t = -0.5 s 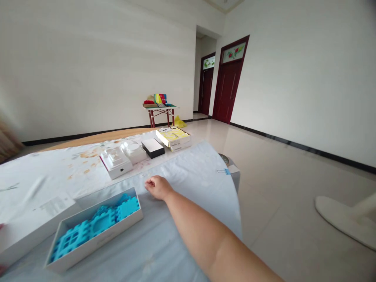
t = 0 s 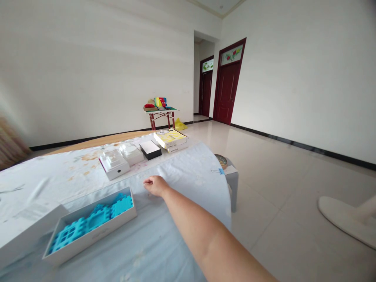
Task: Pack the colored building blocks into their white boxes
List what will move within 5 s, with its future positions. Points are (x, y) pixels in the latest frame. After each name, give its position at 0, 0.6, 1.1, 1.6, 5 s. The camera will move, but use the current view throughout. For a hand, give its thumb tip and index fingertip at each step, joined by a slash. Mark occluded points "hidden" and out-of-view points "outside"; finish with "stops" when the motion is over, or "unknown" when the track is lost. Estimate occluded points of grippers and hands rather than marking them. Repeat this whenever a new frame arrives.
white box lid: hidden (14, 222) (84, 206) (94, 208) (91, 213)
right hand: (145, 185)/(142, 185) (148, 186)/(144, 186) (146, 187)/(143, 187) (129, 186)/(127, 182) (127, 193)/(132, 178)

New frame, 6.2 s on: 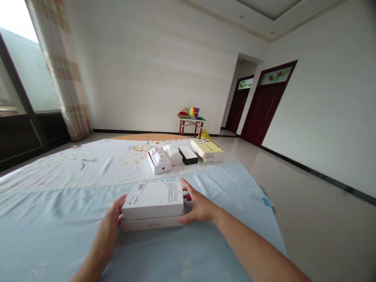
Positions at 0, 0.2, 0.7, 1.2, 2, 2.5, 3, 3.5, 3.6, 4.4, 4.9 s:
white box lid: (153, 198) (161, 192) (176, 171) (139, 160) (142, 159) (146, 159) (150, 158) stops
white box base with blue building blocks: (153, 223) (160, 214) (173, 188) (134, 173) (137, 171) (141, 171) (145, 170) (151, 172) stops
left hand: (115, 201)/(127, 195) (117, 200)/(127, 196) (122, 203)/(132, 198) (125, 205)/(136, 199) (128, 206)/(139, 201) (132, 209)/(138, 203) (138, 212)/(144, 204) (155, 232)/(155, 214) (154, 231)/(155, 214) (148, 228)/(150, 216) (149, 226)/(151, 215)
right hand: (182, 226)/(184, 178) (185, 219)/(189, 176) (191, 193)/(200, 164) (144, 180)/(163, 156) (138, 175)/(160, 157) (145, 173)/(165, 157) (148, 173)/(167, 156) (186, 203)/(189, 188) (188, 203)/(188, 192) (187, 202)/(184, 196) (189, 202)/(187, 195)

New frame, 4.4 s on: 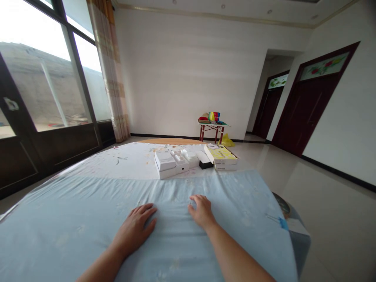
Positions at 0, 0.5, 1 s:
left hand: (154, 220)/(158, 210) (155, 219)/(159, 210) (162, 179)/(155, 172)
right hand: (191, 205)/(190, 199) (193, 205)/(192, 198) (197, 190)/(196, 184)

